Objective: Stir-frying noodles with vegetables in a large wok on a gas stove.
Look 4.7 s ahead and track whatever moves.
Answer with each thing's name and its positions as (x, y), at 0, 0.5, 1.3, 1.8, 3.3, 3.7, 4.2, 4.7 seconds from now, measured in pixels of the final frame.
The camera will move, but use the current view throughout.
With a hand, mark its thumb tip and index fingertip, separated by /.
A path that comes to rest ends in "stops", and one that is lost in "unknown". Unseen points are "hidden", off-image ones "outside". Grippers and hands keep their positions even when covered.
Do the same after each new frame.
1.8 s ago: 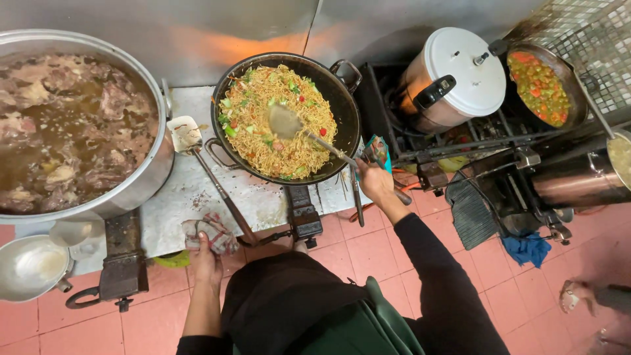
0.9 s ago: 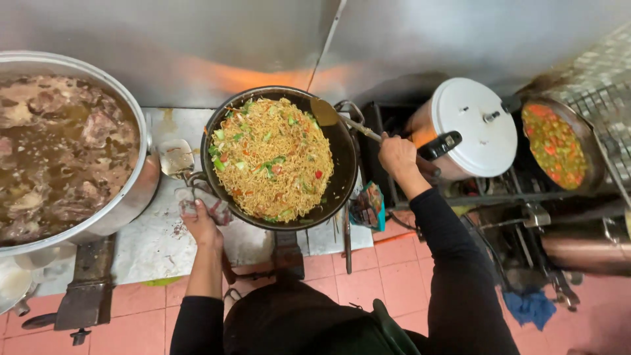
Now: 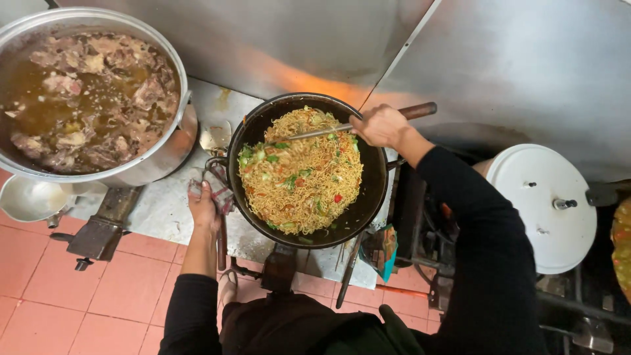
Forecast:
long metal spatula with dark wooden handle: (345, 127) (404, 114) (379, 143) (423, 141) (354, 162) (325, 191) (291, 227) (230, 163)
red and grey checked cloth: (211, 195) (203, 190) (206, 186) (203, 186) (189, 192) (186, 185) (198, 184) (203, 193)
left hand: (204, 182)/(200, 180) (197, 182)/(191, 180) (201, 176)/(196, 174) (198, 178)/(190, 174) (174, 177)/(176, 176) (174, 171)/(175, 173) (194, 177)/(191, 171) (198, 183)/(198, 178)
right hand: (355, 129)/(352, 116) (418, 118)/(416, 108) (390, 145)/(393, 133) (425, 141)/(434, 144) (371, 175)/(381, 174) (343, 210)/(337, 188) (307, 239)/(306, 229) (234, 174)/(240, 173)

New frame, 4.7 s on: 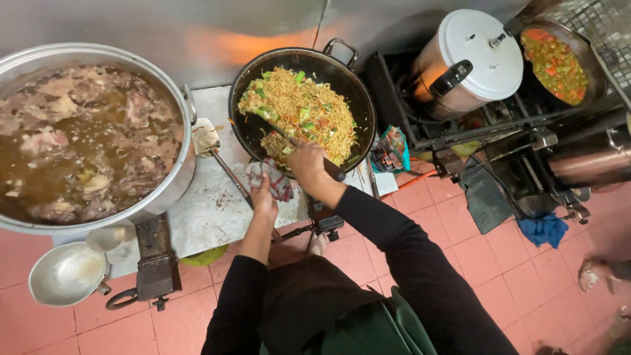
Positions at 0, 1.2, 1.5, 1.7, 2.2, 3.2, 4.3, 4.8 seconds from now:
long metal spatula with dark wooden handle: (294, 141) (330, 172) (368, 187) (397, 166) (378, 224) (437, 116) (495, 110) (495, 110)
red and grey checked cloth: (270, 180) (263, 196) (262, 230) (259, 281) (271, 305) (346, 199) (398, 71) (398, 71)
teal Bango soy sauce pouch: (390, 151) (390, 151) (390, 151) (390, 151) (390, 151) (390, 151) (434, 123) (530, 112)
left hand: (265, 172)/(259, 170) (255, 183)/(251, 182) (246, 217)/(241, 216) (234, 262)/(237, 259) (235, 283)/(236, 276) (279, 218)/(273, 219) (307, 176)/(296, 178) (470, 128)/(454, 107)
right hand: (301, 149)/(305, 147) (329, 169)/(332, 167) (376, 188)/(369, 182) (400, 176)/(397, 164) (377, 227)/(373, 207) (417, 153)/(419, 135) (435, 136)/(452, 117) (533, 115)/(531, 112)

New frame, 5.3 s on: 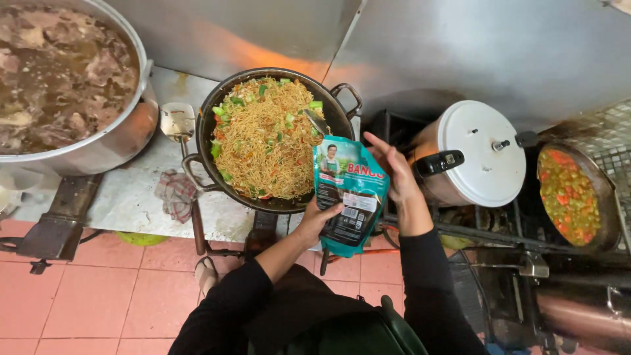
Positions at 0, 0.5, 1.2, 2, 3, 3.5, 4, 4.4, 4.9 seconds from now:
teal Bango soy sauce pouch: (350, 194) (331, 147) (361, 175) (374, 159) (351, 160) (361, 155) (367, 143) (339, 144) (362, 160)
left hand: (346, 207)/(337, 198) (321, 150)/(315, 151) (350, 171)/(343, 176) (359, 163)/(354, 165) (336, 163)/(332, 164) (347, 162)/(340, 164) (351, 154)/(344, 154) (329, 150)/(324, 154) (345, 174)/(334, 157)
right hand: (386, 152)/(365, 139) (323, 124)/(330, 120) (354, 147)/(359, 144) (363, 131)/(368, 128) (338, 131)/(340, 128) (354, 129)/(355, 128) (360, 120)/(361, 120) (332, 117)/(331, 117) (370, 145)/(371, 145)

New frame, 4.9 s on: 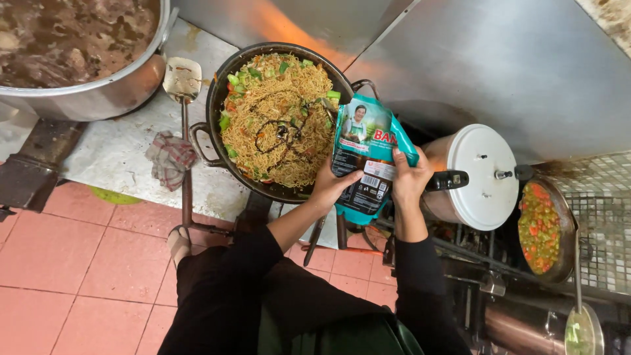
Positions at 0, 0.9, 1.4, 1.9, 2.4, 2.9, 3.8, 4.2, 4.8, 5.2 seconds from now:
long metal spatula with dark wooden handle: (341, 227) (341, 227) (341, 227) (341, 227) (341, 227) (341, 227) (281, 103) (256, 78) (259, 69) (285, 110)
red and grey checked cloth: (172, 160) (172, 160) (172, 160) (172, 160) (172, 160) (172, 160) (25, 142) (50, 99) (87, 134) (58, 146)
teal Bango soy sauce pouch: (369, 159) (300, 281) outside (338, 284) (349, 243) (240, 132) stops
left hand: (364, 175)/(350, 156) (294, 273)/(283, 265) (278, 327)/(270, 304) (153, 310)/(154, 301) (163, 269)/(151, 268) (130, 217)/(115, 190) (66, 186)/(74, 178) (77, 139)/(62, 153) (120, 149)/(96, 155) (108, 160)/(85, 164)
right hand: (394, 147)/(396, 148) (313, 237)/(314, 237) (319, 322)/(320, 320) (331, 247)/(331, 245) (342, 252)/(357, 235) (289, 230)/(306, 208) (308, 122)/(314, 124) (272, 97)/(279, 94) (295, 82)/(298, 77) (304, 108)/(313, 113)

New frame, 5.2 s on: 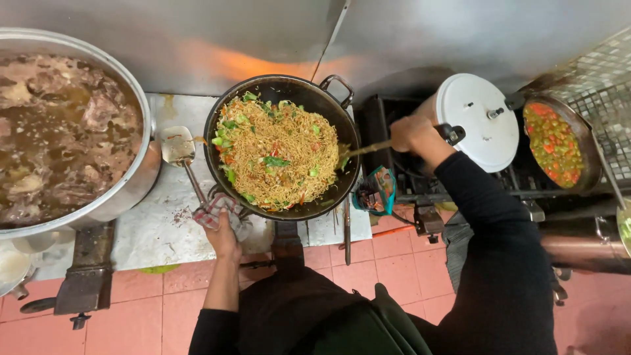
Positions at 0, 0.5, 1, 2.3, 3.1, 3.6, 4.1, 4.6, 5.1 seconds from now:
long metal spatula with dark wooden handle: (383, 145) (330, 183) (365, 195) (391, 117) (354, 160) (349, 132) (367, 121) (329, 175) (342, 190)
red and grey checked cloth: (220, 211) (219, 211) (230, 232) (232, 191) (220, 186) (224, 182) (220, 187) (225, 196) (221, 206)
left hand: (226, 205)/(206, 209) (221, 205)/(210, 207) (231, 216)/(221, 225) (239, 180)/(217, 188) (223, 176)/(206, 181) (229, 171)/(210, 183) (224, 180)/(209, 186) (234, 181)/(211, 196) (225, 189)/(201, 205)
right hand: (393, 137)/(401, 142) (330, 183)/(334, 191) (370, 200)/(371, 205) (412, 120)/(413, 121) (360, 172)/(363, 171) (379, 160)/(379, 136) (384, 115)/(387, 121) (330, 181)/(331, 184) (345, 198)/(345, 202)

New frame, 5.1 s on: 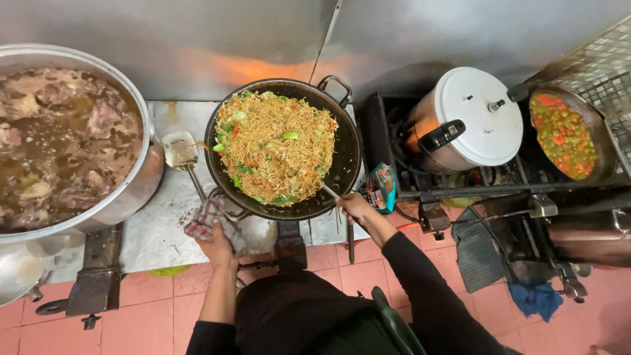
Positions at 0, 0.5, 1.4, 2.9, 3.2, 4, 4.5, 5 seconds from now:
long metal spatula with dark wooden handle: (333, 195) (357, 165) (366, 145) (359, 109) (380, 85) (342, 100) (373, 145) (352, 192)
red and grey checked cloth: (214, 226) (207, 246) (209, 261) (209, 216) (202, 213) (203, 219) (211, 237) (207, 214)
left hand: (217, 208)/(193, 226) (206, 243)/(192, 245) (201, 257)/(212, 253) (206, 207)/(198, 210) (202, 211)/(191, 214) (196, 214)/(191, 219) (206, 235)/(194, 241) (197, 219)/(190, 217)
right hand: (336, 200)/(337, 205) (363, 178)/(366, 174) (390, 173)/(393, 155) (369, 94)/(378, 89) (398, 84)/(405, 81) (350, 103)/(359, 100) (400, 155)/(407, 147) (380, 203)/(379, 190)

